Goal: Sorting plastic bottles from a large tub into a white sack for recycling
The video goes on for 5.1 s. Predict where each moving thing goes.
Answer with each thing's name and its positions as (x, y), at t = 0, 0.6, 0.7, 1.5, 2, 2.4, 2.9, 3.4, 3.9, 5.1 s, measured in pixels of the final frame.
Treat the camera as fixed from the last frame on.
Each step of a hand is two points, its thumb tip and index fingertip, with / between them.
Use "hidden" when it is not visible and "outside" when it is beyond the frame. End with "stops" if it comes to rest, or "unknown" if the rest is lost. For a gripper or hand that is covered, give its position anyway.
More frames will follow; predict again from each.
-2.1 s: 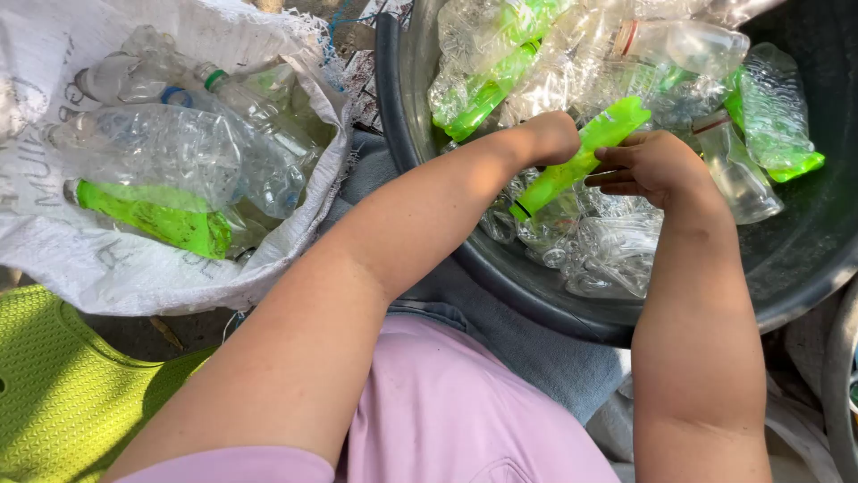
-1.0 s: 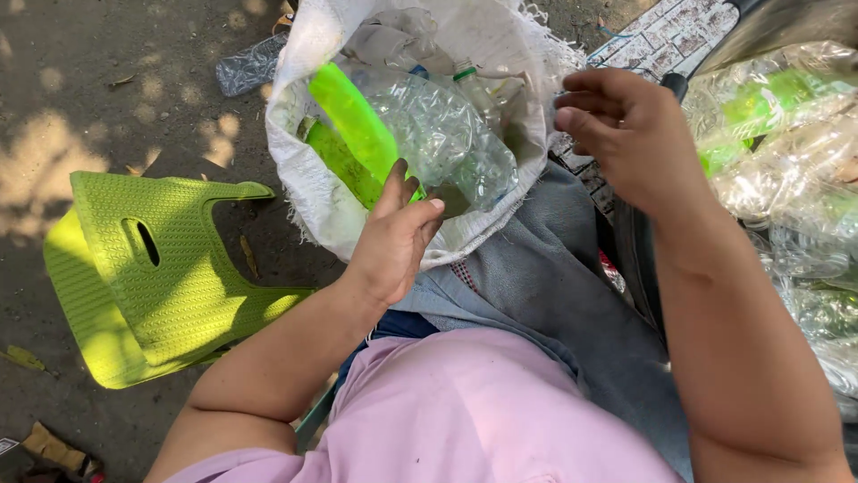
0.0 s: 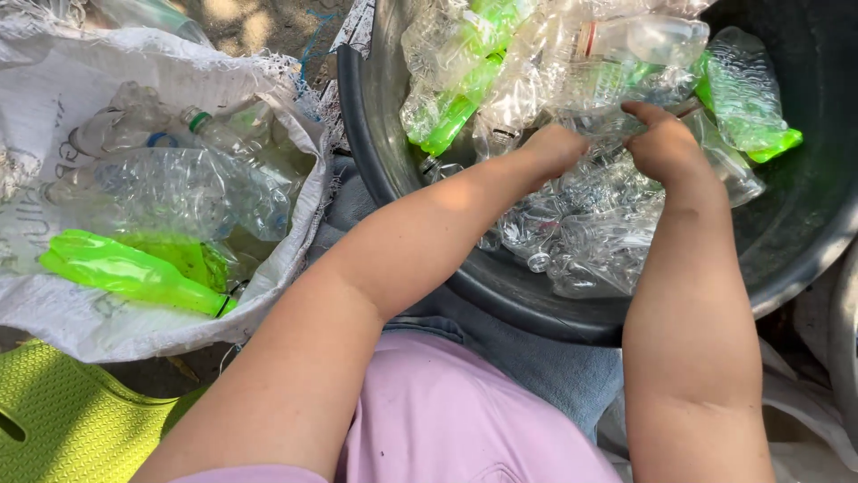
ribbed clear bottle with lime neck: (603, 154) (606, 149) (605, 144) (672, 134) (250, 212) (149, 217) stops
white woven sack: (161, 195) (161, 195) (161, 195) (161, 195) (161, 195) (214, 180) (221, 186) (179, 200) (160, 201) (160, 201)
left hand: (582, 150)/(578, 165) (563, 154)/(558, 157) (567, 154)/(562, 157) (623, 193)/(633, 147) (235, 280)/(246, 235) (79, 286)/(17, 235) (268, 211)/(247, 164) (249, 211)/(225, 162) (431, 188)/(411, 102) (538, 188)/(534, 184)
right hand: (632, 146)/(627, 107) (626, 150)/(655, 126) (633, 146)/(652, 126) (672, 126)/(680, 91) (249, 201)/(244, 174) (321, 167)/(344, 152) (354, 179)/(357, 170) (346, 172)/(346, 168) (590, 136)/(588, 128) (612, 221)/(604, 225)

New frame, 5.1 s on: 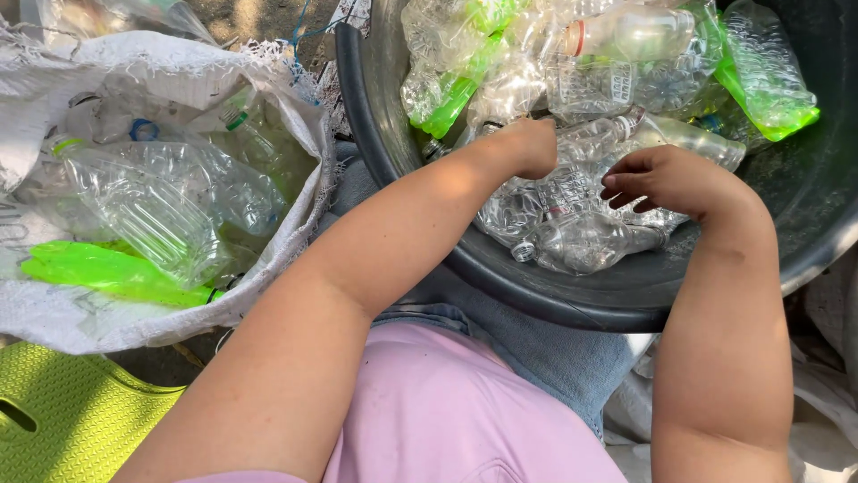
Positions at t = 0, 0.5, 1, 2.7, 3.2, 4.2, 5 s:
smooth clear plastic bottle: (570, 188) (600, 199) (379, 136) (136, 226) stops
ridged clear plastic bottle: hidden hidden hidden (613, 143) (631, 84) (151, 159) hidden
left hand: (539, 155)/(535, 152) (654, 163)/(633, 146) (351, 229)/(326, 126) (575, 136)/(574, 149) (595, 89)/(601, 57) (182, 191)/(105, 167) (566, 243)/(572, 209)
right hand: (613, 181)/(605, 187) (649, 133)/(640, 155) (412, 97)/(401, 72) (655, 146)/(649, 172) (659, 76)/(670, 67) (244, 117)/(234, 86) (614, 235)/(595, 196)

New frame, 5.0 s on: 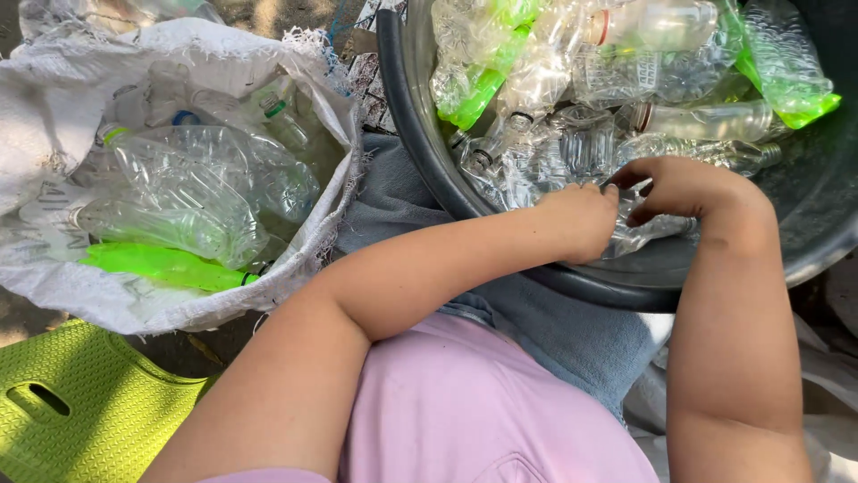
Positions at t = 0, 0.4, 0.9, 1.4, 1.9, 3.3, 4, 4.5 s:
small clear bottle with dark ring: (650, 225) (639, 222) (636, 216) (723, 72) (231, 115) hidden hidden hidden
crumpled clear plastic bottle: hidden hidden hidden hidden hidden (566, 184) (539, 69) (204, 132)
white woven sack: (177, 177) (177, 177) (177, 177) (177, 177) (220, 170) (202, 176) stops
left hand: (593, 231)/(598, 197) (595, 236)/(603, 197) (577, 216)/(574, 222) (521, 190)/(531, 141) (150, 34)/(161, 28) (562, 196)/(553, 201) (320, 171)/(308, 132) (100, 217)/(70, 190)
right hand: (641, 222)/(620, 184) (656, 200)/(649, 189) (646, 191)/(699, 198) (731, 98)/(744, 79) (284, 104)/(245, 87) (568, 183)/(578, 175) (551, 116)/(576, 46) (216, 82)/(234, 88)

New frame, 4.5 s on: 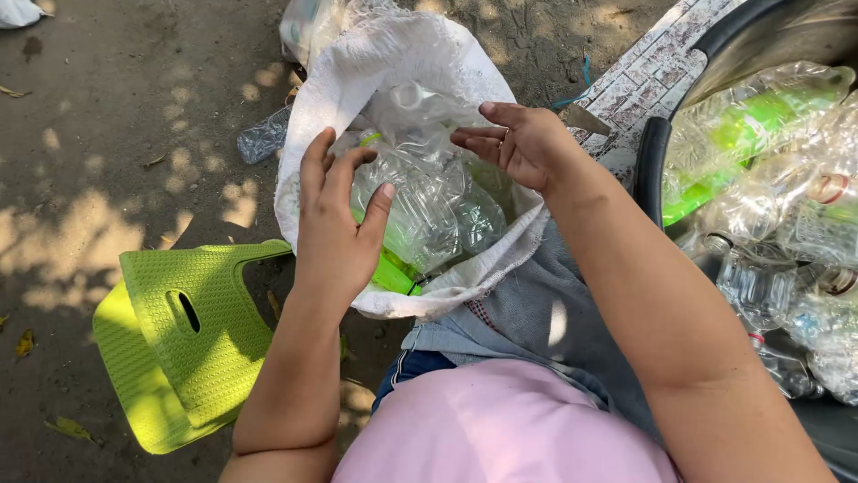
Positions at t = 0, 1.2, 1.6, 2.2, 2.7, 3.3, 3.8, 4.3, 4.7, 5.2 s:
clear bottle with black neck ring: hidden (743, 205) (757, 210) (664, 249) (482, 150) (451, 142) (471, 137) stops
slim clear bottle with black ring: hidden (710, 239) (710, 239) (710, 239) (710, 239) (710, 239) (710, 239) (710, 239) (691, 219) (720, 222)
white woven sack: (409, 168) (409, 168) (409, 168) (409, 168) (425, 196) (420, 184) (424, 179) stops
left hand: (391, 187)/(377, 155) (693, 199)/(674, 185) (716, 209)/(705, 188) (480, 86)/(537, 38) (512, 68)/(509, 69) (498, 47)/(497, 45) (491, 53)/(481, 53) (745, 237)/(752, 181) (659, 235)/(653, 241) (699, 224)/(692, 228)
right hand: (486, 106)/(481, 112) (731, 240)/(740, 235) (762, 230)/(780, 224) (714, 272)/(688, 225) (509, 162)/(502, 162) (479, 167)/(477, 121) (495, 182)/(499, 136) (811, 225)/(805, 215) (691, 254)/(691, 243) (705, 253)/(722, 235)

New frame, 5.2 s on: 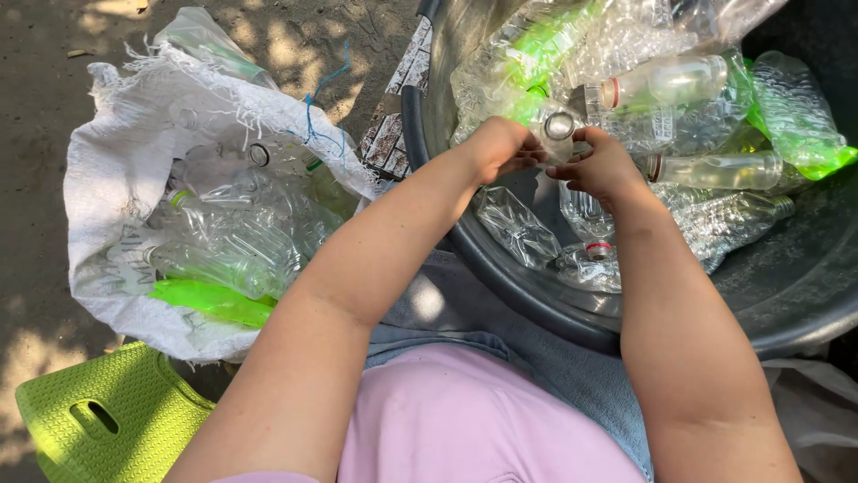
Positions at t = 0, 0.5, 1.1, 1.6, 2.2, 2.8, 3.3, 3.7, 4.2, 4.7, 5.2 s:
slim clear bottle with black ring: (556, 130) (565, 112) (568, 118) (342, 37) (159, 203) stops
wide clear bottle with red ring: (586, 212) (586, 212) (586, 212) (586, 212) (586, 212) (586, 212) (589, 205) (587, 200) (600, 223) (340, 194) (214, 189)
white woven sack: (214, 208) (214, 208) (255, 200) (252, 206) (253, 205) (224, 225) stops
left hand: (535, 140)/(535, 147) (363, 121)/(371, 94) (174, 130)/(182, 119) (114, 133)/(127, 108) (129, 143)/(150, 114) (442, 146)/(466, 118) (566, 212)/(562, 213) (562, 202)/(557, 213) (604, 193)/(594, 207) (310, 233)/(265, 167) (170, 245)/(129, 217)
right hand: (550, 167)/(564, 143) (548, 141)/(590, 110) (566, 147)/(596, 116) (423, 66)/(414, 42) (305, 208)/(278, 169) unknown

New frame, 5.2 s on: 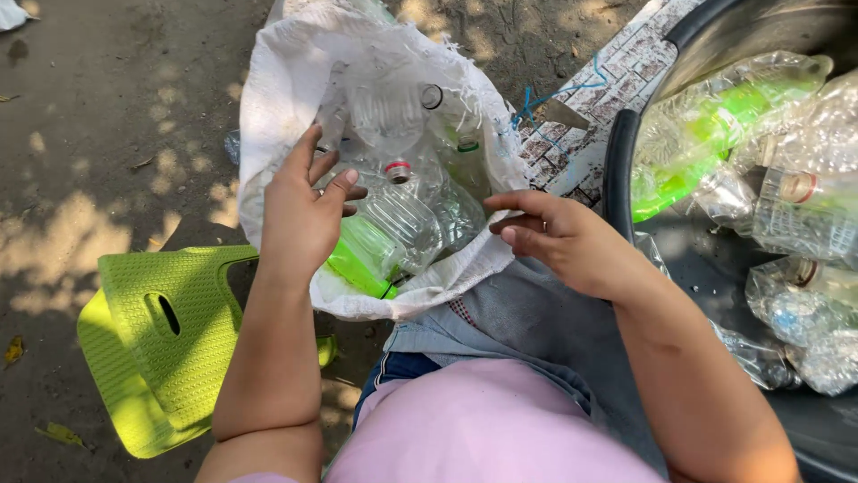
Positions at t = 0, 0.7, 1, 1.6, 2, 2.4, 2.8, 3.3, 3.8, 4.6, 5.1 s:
dented clear bottle with black ring: (650, 255) (650, 255) (638, 280) (712, 260) (630, 185) (365, 216) stops
small ribbed clear bottle: (753, 360) (753, 360) (753, 360) (753, 360) (753, 360) (753, 360) (753, 360) (718, 343) (678, 306) (609, 209) (492, 198)
white woven sack: (382, 168) (382, 168) (382, 168) (382, 168) (382, 168) (382, 168) (382, 168) (382, 168) (382, 168) (382, 168) (396, 178)
left hand: (352, 171)/(314, 131) (705, 285)/(716, 258) (634, 246)/(626, 246) (722, 232)/(736, 206) (597, 276)/(578, 199) (395, 279)/(352, 247) (495, 254)/(446, 189) (696, 333)/(704, 311) (668, 299)/(666, 277) (593, 290)/(559, 202) (482, 236)/(471, 187)
right hand: (511, 232)/(494, 203) (792, 265)/(791, 256) (671, 278)/(669, 268) (705, 266)/(713, 273) (658, 241)/(674, 188) (433, 207)/(437, 165) (790, 266)/(786, 227) (756, 365)/(744, 367) (751, 347)/(745, 340) (638, 264)/(648, 193) (541, 217)/(534, 202)

